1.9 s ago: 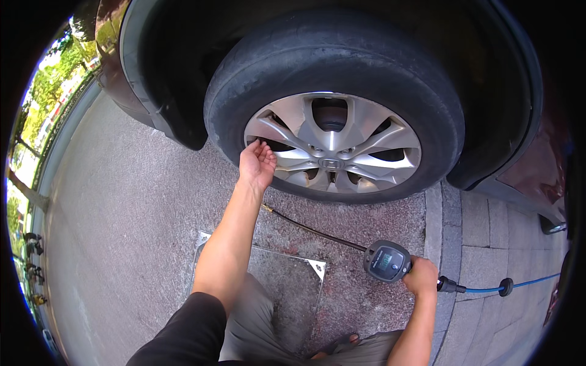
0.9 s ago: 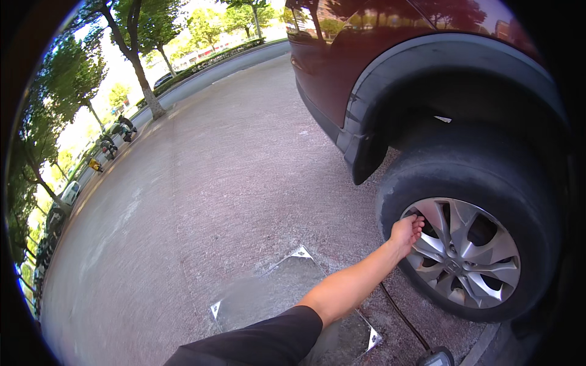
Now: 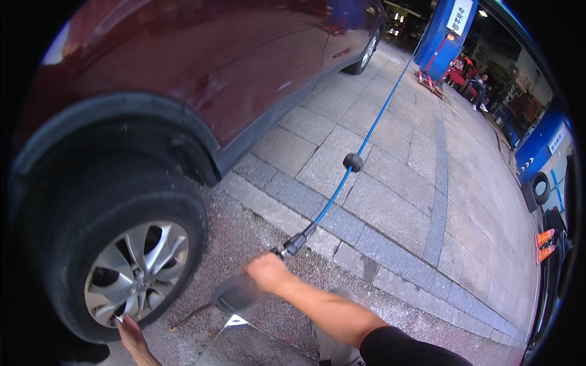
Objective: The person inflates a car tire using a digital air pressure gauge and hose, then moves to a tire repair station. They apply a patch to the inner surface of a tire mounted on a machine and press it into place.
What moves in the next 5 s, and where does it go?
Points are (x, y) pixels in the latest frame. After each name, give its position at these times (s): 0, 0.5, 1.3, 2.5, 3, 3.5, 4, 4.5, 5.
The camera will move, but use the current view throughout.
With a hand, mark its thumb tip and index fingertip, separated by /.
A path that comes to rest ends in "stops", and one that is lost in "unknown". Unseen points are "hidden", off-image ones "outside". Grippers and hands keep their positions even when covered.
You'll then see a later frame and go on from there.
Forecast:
digital tire inflator gauge with hose: (235, 294) (353, 318) (502, 74) (471, 27) (451, 17) (427, 1) outside outside outside
left hand: (115, 319)/(120, 314) outside/(217, 359) (437, 49)/(431, 50) (426, 19)/(424, 18) (419, 16)/(417, 15) (402, 7)/(401, 6) (379, 1)/(378, 1) outside outside
right hand: (255, 278)/(254, 275) (377, 270)/(359, 246) (504, 63)/(492, 46) (465, 32)/(464, 30) (445, 21)/(445, 21) (423, 6)/(424, 6) (396, 1)/outside outside outside

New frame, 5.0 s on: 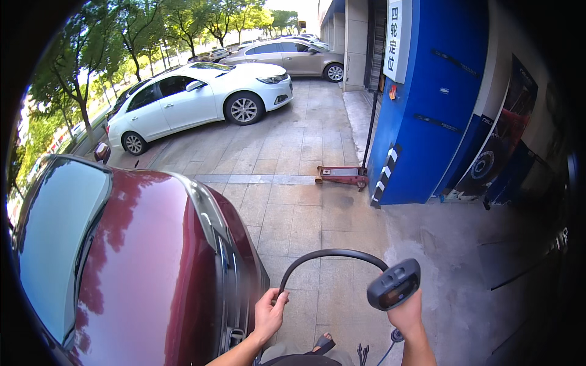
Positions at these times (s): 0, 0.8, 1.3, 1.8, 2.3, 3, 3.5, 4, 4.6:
digital tire inflator gauge with hose: (394, 285) (338, 159) (314, 123) (288, 119) (257, 142) (223, 179) (225, 196) (221, 194) (224, 199)
left hand: (285, 291)/(286, 291) (285, 153)/(286, 158) (305, 111)/(307, 121) (307, 139)/(301, 139) (271, 142)/(269, 150) (229, 183)/(229, 183) (233, 193)/(234, 193) (231, 192)/(232, 192) (232, 197)/(233, 197)
right hand: (382, 290)/(384, 283) (335, 155)/(337, 151) (324, 125)/(323, 119) (291, 125)/(297, 121) (230, 153)/(229, 156) (202, 199)/(204, 198) (194, 240)/(200, 241) (196, 244)/(199, 243) (197, 245)/(201, 244)

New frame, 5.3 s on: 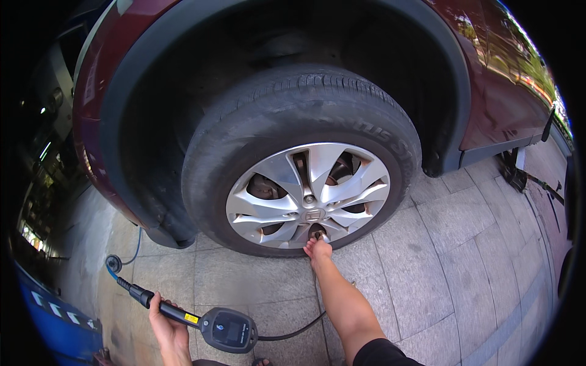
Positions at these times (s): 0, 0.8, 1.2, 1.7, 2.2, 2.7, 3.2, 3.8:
digital tire inflator gauge with hose: (228, 330) (226, 330) (221, 324) (223, 331) (227, 330) (229, 325) (224, 350) (236, 349)
small black valve cap: (318, 235) (317, 234) (315, 234) (317, 234) (343, 271) (367, 304) (367, 304) hidden
left hand: (155, 292)/(159, 302) (152, 293)/(156, 301) (155, 292)/(158, 298) (153, 291)/(157, 298) (154, 290)/(157, 295) (155, 287)/(158, 291) (141, 296)/(150, 305) (163, 291)/(168, 302)
right hand: (319, 233)/(310, 239) (318, 232)/(312, 240) (313, 234)/(307, 237) (313, 235)/(311, 240) (354, 278)/(357, 279) (369, 292)/(379, 298) (343, 268)/(342, 274) (325, 239)/(320, 249)

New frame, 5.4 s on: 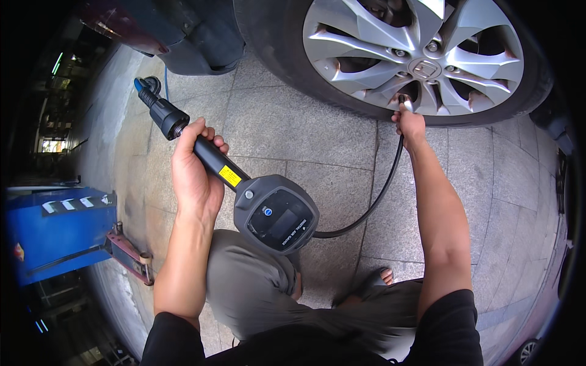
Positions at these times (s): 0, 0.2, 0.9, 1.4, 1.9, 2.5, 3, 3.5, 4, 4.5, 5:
digital tire inflator gauge with hose: (276, 215) (282, 216) (335, 227) (366, 221) (365, 225) (362, 229) (363, 231) (365, 232) (365, 232) (361, 231) (358, 230)
left hand: (199, 120)/(203, 127) (209, 122)/(213, 130) (303, 136)/(307, 145) (347, 147)/(344, 157) (346, 149)/(345, 152) (343, 149)/(343, 148) (344, 154)/(343, 152) (345, 155)/(345, 153) (345, 156)/(344, 155) (343, 157)/(341, 156) (341, 157)/(339, 155)

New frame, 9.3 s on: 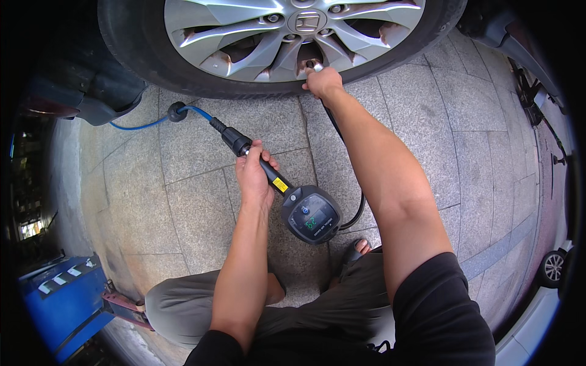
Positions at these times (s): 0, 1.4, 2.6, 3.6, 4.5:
digital tire inflator gauge with hose: (311, 215) (338, 204) (315, 218) stops
left hand: (259, 144)/(258, 143) (279, 143)/(278, 145) (255, 151)/(249, 140) (258, 147)/(252, 137) (256, 146)/(252, 136)
right hand: (305, 70)/(308, 86) (322, 69)/(328, 79) (306, 70)/(308, 85) stops

